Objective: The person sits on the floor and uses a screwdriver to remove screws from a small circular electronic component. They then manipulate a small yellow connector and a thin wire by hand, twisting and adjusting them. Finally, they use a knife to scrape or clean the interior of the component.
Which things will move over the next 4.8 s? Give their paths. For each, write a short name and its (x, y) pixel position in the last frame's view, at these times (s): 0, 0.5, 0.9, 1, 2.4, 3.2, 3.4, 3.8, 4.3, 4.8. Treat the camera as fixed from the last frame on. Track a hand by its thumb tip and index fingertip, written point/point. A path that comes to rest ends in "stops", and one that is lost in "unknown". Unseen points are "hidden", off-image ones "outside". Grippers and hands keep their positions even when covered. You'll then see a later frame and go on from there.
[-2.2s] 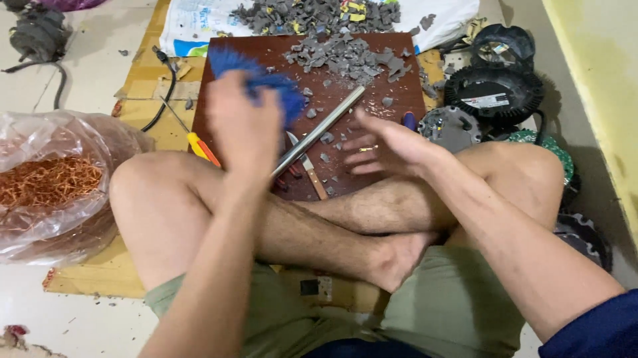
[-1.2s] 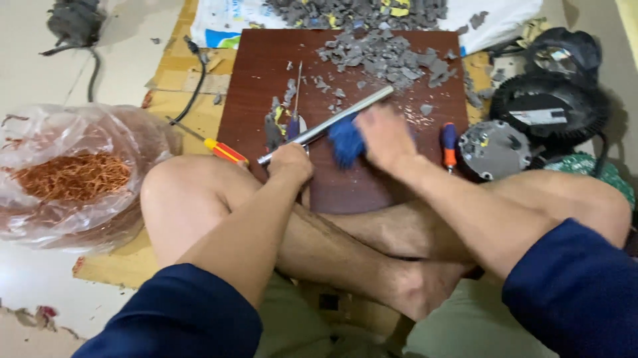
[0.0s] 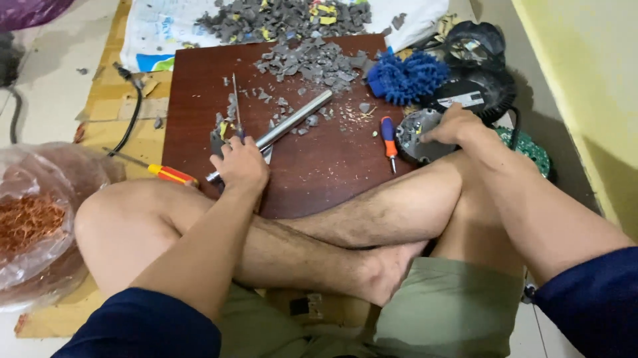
round grey electronic component: (423, 136) (422, 138) (410, 138) (413, 139) (358, 166) (360, 168) (360, 169) (358, 173) (352, 170) (350, 170)
thin blue-handled screwdriver: (237, 113) (237, 113) (237, 113) (237, 113) (293, 193) (319, 203) (322, 201) (320, 208) (319, 217) (323, 208)
wooden-handled knife: (267, 157) (267, 157) (267, 157) (272, 169) (250, 191) stops
left hand: (256, 158)/(247, 145) (250, 152)/(242, 143) (278, 187)/(271, 184) (277, 175)/(269, 174) (284, 196)/(288, 187) (312, 202)/(319, 199) (313, 202)/(321, 200) (324, 201)/(320, 197) (321, 216)/(324, 203) (315, 216)/(319, 217)
right hand: (424, 136)/(456, 115) (417, 143)/(452, 113) (406, 139)/(441, 118) (406, 139)/(439, 116) (355, 165)/(377, 132) (357, 168)/(369, 137) (355, 171)/(366, 140) (352, 176)/(361, 144) (351, 172)/(365, 141) (348, 170)/(362, 140)

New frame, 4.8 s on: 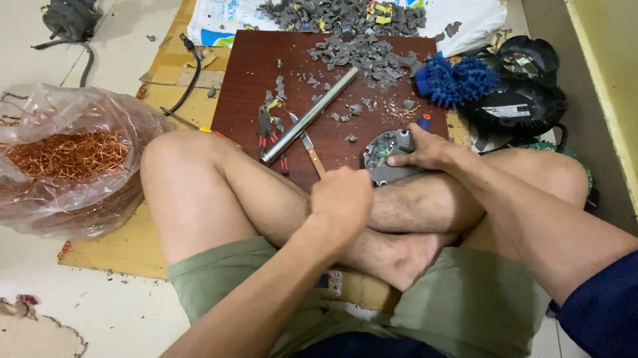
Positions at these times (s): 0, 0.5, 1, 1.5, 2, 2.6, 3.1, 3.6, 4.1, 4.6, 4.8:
round grey electronic component: (393, 157) (401, 154) (398, 152) (399, 152) (396, 153) (395, 146) (392, 145) (399, 147) (399, 143) stops
thin blue-handled screwdriver: (371, 178) (373, 173) (365, 163) (358, 154) (366, 168) (357, 163) (361, 161) hidden hidden hidden hidden
left hand: (358, 191)/(360, 194) (367, 194)/(369, 186) (363, 180)/(366, 184) (346, 164)/(348, 159) (359, 188)/(361, 182) (347, 174)/(353, 173) (353, 169)/(359, 166) (370, 161)/(366, 162) (372, 160)/(367, 161) (369, 182)/(373, 162) (369, 173)/(370, 167)
right hand: (387, 162)/(403, 136) (398, 152)/(416, 132) (396, 154)/(413, 135) (395, 157)/(411, 137) (392, 155)/(408, 136) (391, 143)/(410, 122) (388, 146)/(404, 118) (389, 146)/(405, 122) (392, 146)/(408, 120) (396, 141)/(416, 123) (392, 142)/(413, 123)

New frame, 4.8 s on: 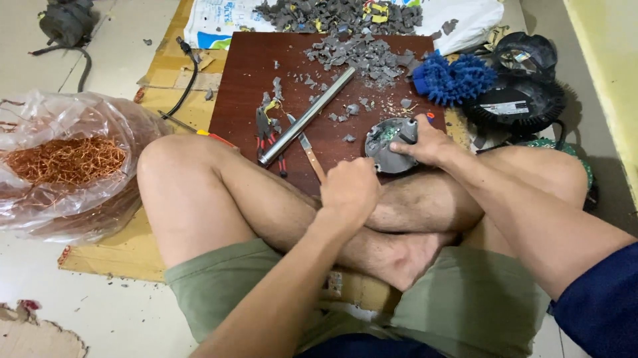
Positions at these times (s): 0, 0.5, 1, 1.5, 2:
left hand: (366, 177)/(367, 170) (346, 181)/(350, 183) (343, 181)/(350, 180) (360, 180)/(357, 177) (356, 200)/(354, 200)

